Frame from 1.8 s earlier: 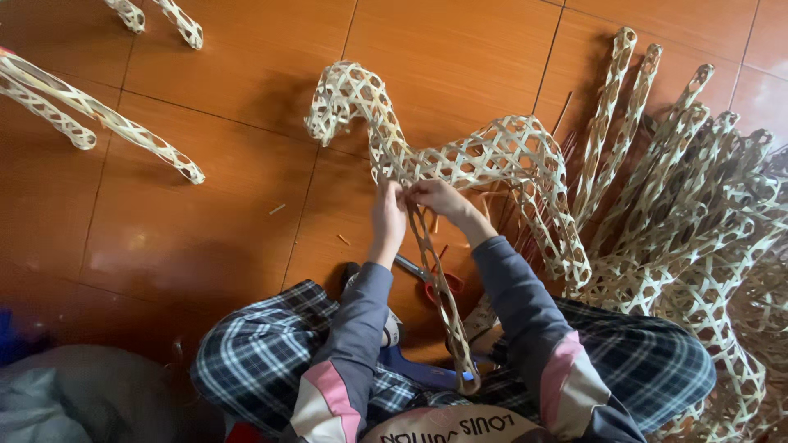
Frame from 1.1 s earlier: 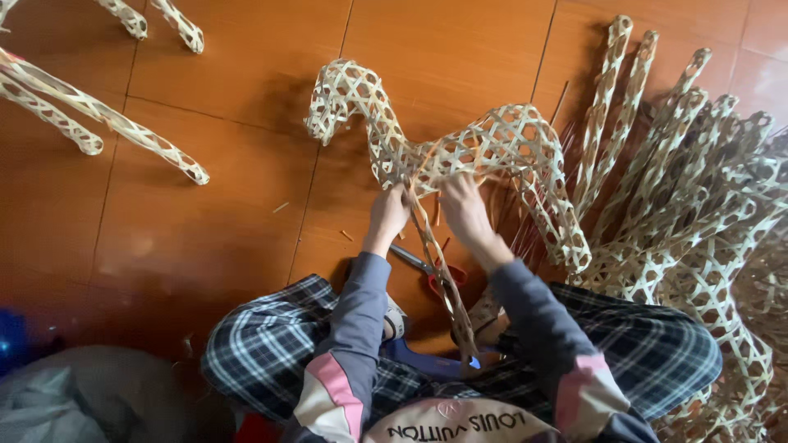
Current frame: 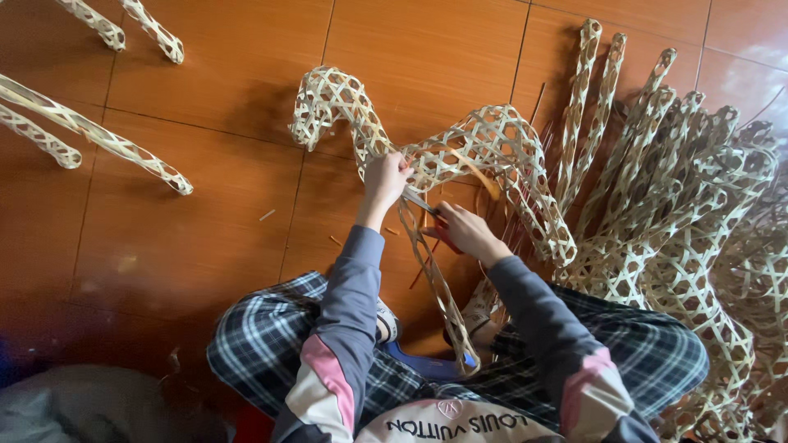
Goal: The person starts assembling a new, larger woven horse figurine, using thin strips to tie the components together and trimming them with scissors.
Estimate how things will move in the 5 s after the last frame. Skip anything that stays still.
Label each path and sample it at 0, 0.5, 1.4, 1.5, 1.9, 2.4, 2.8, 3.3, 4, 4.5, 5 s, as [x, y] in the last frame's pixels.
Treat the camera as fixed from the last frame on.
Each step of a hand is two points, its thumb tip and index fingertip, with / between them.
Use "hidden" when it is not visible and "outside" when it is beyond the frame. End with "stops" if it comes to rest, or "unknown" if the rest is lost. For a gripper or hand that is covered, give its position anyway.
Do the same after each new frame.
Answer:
woven bamboo horse figurine: [443, 154] [443, 152] [437, 154] [440, 156] [443, 149] [525, 91] [519, 135] [503, 117] [493, 105] stops
red-handled scissors: [436, 217] [439, 233] [444, 250] stops
thin orange tying strip: [462, 160] [462, 144] [398, 209] [400, 208] [401, 203] [445, 169] [438, 189] [408, 161] [464, 142] [438, 116] [422, 114]
left hand: [412, 172]/[407, 172] [416, 168]/[413, 169] [366, 148]/[366, 151] [372, 146]/[371, 154] [377, 133]/[378, 136] [431, 66]/[442, 80] [468, 121]/[472, 118] [439, 103]/[444, 102] [427, 106]/[433, 91] [430, 108]/[434, 84] [414, 108]/[428, 100]
right hand: [424, 233]/[437, 217] [423, 236]/[430, 237] [406, 231]/[405, 233] [407, 227]/[406, 232] [411, 223]/[407, 229] [470, 189]/[460, 183] [442, 199]/[439, 180] [396, 173]/[396, 184] [492, 164]/[490, 162] [449, 121]/[446, 118] [424, 121]/[431, 101]

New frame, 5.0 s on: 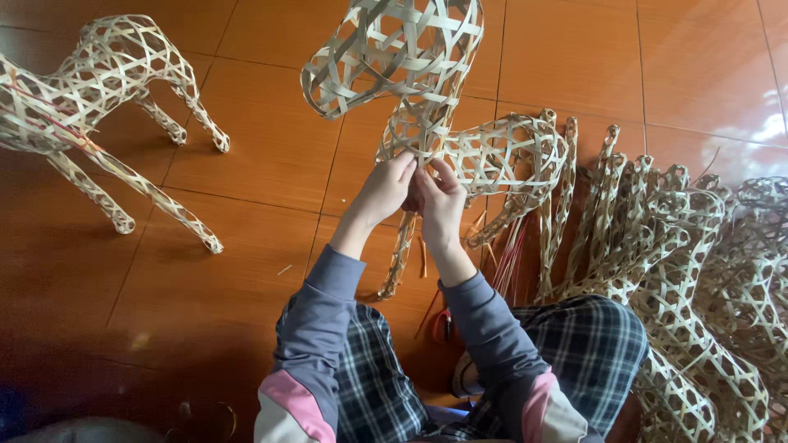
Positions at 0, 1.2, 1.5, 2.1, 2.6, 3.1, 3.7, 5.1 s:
woven bamboo horse figurine: [468, 160] [470, 190] [473, 204] [468, 205] [468, 207] [468, 204] stops
thin orange tying strip: [419, 166] [410, 176] [404, 182] [404, 174] [401, 175] [409, 184] [413, 194] [419, 229]
left hand: [412, 160]/[422, 156] [388, 173]/[384, 181] [386, 178]/[382, 185] [382, 175]/[380, 183] [375, 172]/[375, 179] [394, 181]/[394, 189] [415, 204]/[418, 192] [404, 194]/[401, 202]
right hand: [421, 171]/[425, 157] [418, 185]/[422, 180] [410, 191]/[424, 190] [420, 188]/[425, 199] [418, 186]/[423, 199] [419, 192]/[424, 199] [408, 210]/[411, 204] [416, 196]/[415, 193]

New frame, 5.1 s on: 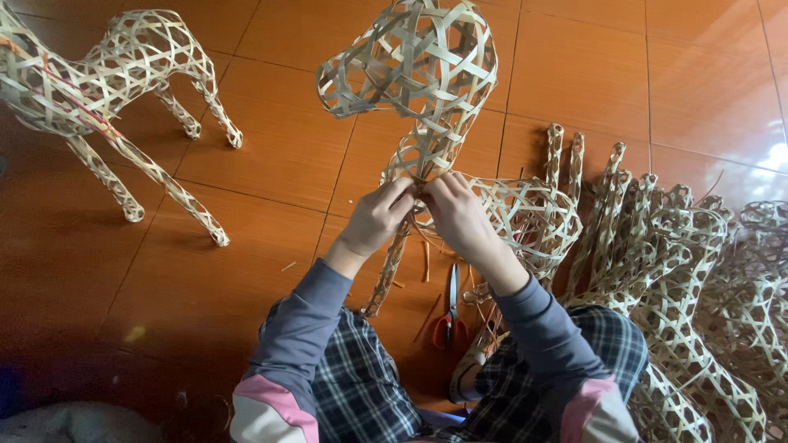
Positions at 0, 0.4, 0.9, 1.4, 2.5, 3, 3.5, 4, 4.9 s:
woven bamboo horse figurine: [480, 207] [474, 190] [476, 207] [481, 197] [483, 193] [492, 212] [490, 208] [486, 199] [411, 170]
thin orange tying strip: [425, 228] [412, 223] [425, 232] [423, 236] [432, 183] [433, 181] [425, 174] [424, 174] [395, 152]
left hand: [413, 193]/[409, 201] [409, 201]/[400, 208] [414, 197]/[412, 199] [408, 193]/[413, 180] [426, 182]/[430, 181] [436, 180]/[439, 179] [423, 179]/[423, 169] [416, 186]/[419, 186] [409, 242]/[403, 245]
right hand: [424, 196]/[423, 193] [434, 192]/[437, 196] [433, 191]/[430, 197] [424, 202]/[424, 199] [438, 198]/[435, 189] [437, 191]/[435, 184] [427, 185]/[427, 181] [425, 186]/[423, 178] [494, 218]/[490, 203]

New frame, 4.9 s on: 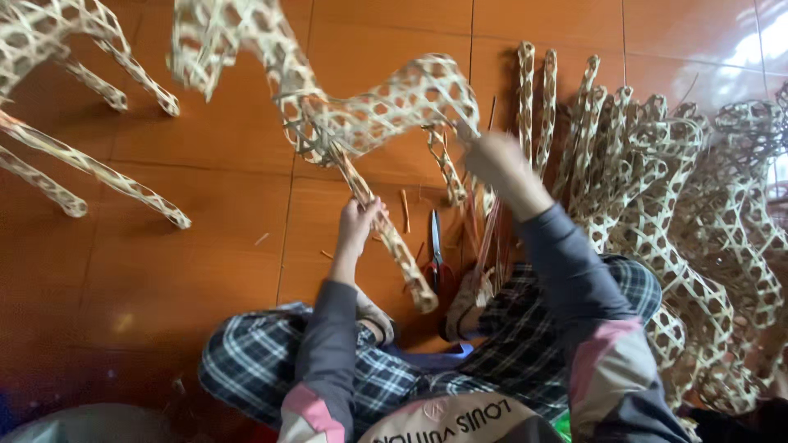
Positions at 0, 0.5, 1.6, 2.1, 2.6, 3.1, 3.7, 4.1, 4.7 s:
woven bamboo horse figurine: [376, 117] [383, 147] [311, 141] [303, 145] [298, 141] [302, 141] [302, 153] [317, 132] [317, 132]
thin orange tying strip: [351, 101] [331, 89] stops
thin orange bamboo strip: hidden hidden hidden hidden hidden [460, 232] [417, 201] [439, 182] [373, 62]
bunch of thin red strips: hidden hidden [464, 149] [452, 118] [463, 119] [493, 168] stops
left hand: [384, 197]/[379, 200] [389, 198]/[387, 210] [330, 182]/[331, 190] [312, 196]/[313, 204] [292, 198]/[294, 204] [296, 195]/[301, 197] [314, 200]/[315, 204] [415, 184]/[423, 178] [337, 157]/[348, 157]
right hand: [470, 160]/[465, 144] [447, 267]/[434, 278] [452, 217]/[466, 206] [448, 171]/[465, 141] [465, 174]/[469, 173] [472, 198]/[478, 200] [464, 237]/[458, 240] [457, 204]/[450, 208] [519, 191]/[517, 184]

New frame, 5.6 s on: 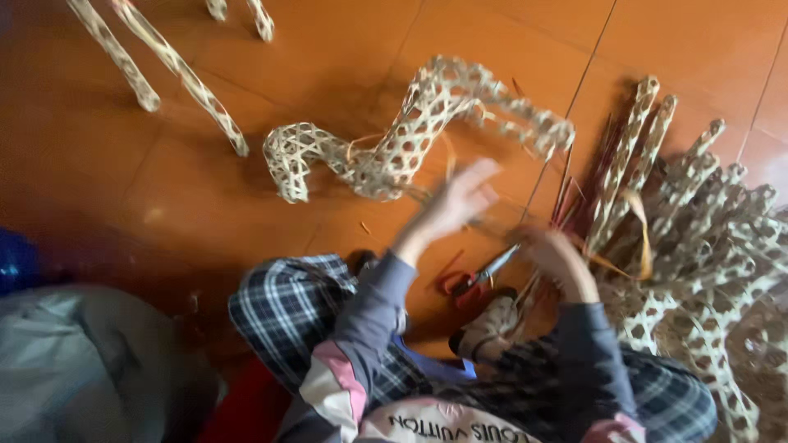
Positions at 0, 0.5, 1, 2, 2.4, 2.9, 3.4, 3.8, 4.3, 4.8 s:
woven bamboo horse figurine: [409, 138] [425, 146] [438, 154] stops
red-handled scissors: [478, 277] [484, 271] [455, 272] [453, 279] [436, 278] stops
long woven bamboo leg tube: [622, 154] [622, 154] [622, 154] [622, 154] [622, 154] [622, 154] [635, 161] outside [406, 149] [266, 183]
thin orange tying strip: [394, 135] [426, 128] [456, 143] [506, 126] [593, 202] [522, 353] [397, 308] [401, 320] [431, 310] [403, 303]
thin orange bamboo strip: [634, 246] [597, 191] [597, 191] hidden hidden hidden hidden hidden hidden hidden
left hand: [491, 194]/[491, 167] [376, 165]/[374, 157] [400, 179]/[398, 182] [455, 153]/[456, 155] [516, 227]/[528, 228] [387, 275]/[393, 267] [390, 272]/[389, 274] [403, 273]/[402, 268] [507, 222]/[548, 206] [399, 156]/[410, 124]
right hand: [518, 245]/[525, 236] [463, 271]/[480, 274] [438, 276]/[439, 280] [449, 285]/[456, 277] [512, 214]/[502, 220] [528, 309]/[517, 288] [564, 253]/[577, 253] [661, 216]/[668, 217] [511, 229]/[523, 226] [431, 318]/[443, 313]

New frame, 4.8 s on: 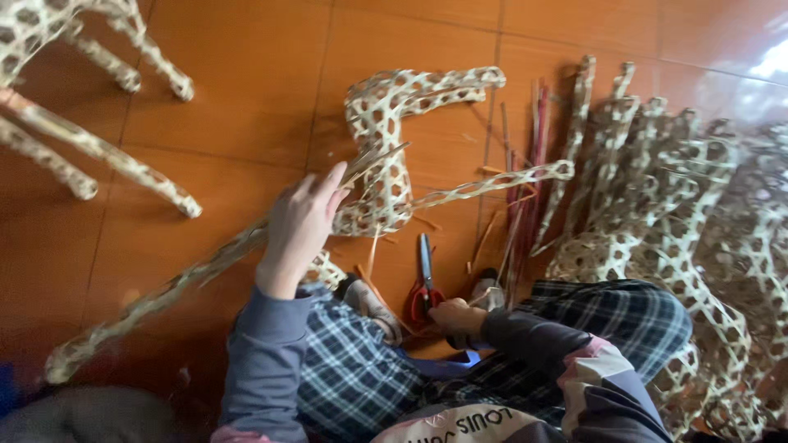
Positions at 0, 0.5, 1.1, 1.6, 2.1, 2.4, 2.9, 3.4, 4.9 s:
woven bamboo horse figurine: [382, 166] [386, 170] [543, 61] [553, 105] [521, 110] [517, 106] [516, 109] [504, 112] [509, 117]
long woven bamboo leg tube: [222, 261] [210, 265] [250, 236] [330, 215] [380, 208] [363, 205] [374, 208] [381, 205] [367, 196]
thin orange tying strip: [400, 322] [433, 324] [464, 324] [492, 338] [474, 330] [463, 321] [463, 317] [462, 315] [453, 299]
left hand: [346, 194]/[347, 163] [331, 188]/[331, 159] [407, 171]/[409, 149] [474, 167]/[477, 154] [454, 164]/[441, 151] [456, 161]/[428, 176] [467, 161]/[448, 170] [449, 162]/[433, 162] [487, 163]/[478, 160]
right hand: [431, 329]/[441, 320] [403, 225]/[397, 189] [555, 119]/[552, 101] [551, 156]/[543, 140] [518, 166]/[513, 145] [520, 163]/[518, 141] [513, 164]/[513, 142] [499, 174]/[501, 150] [597, 133]/[578, 130]

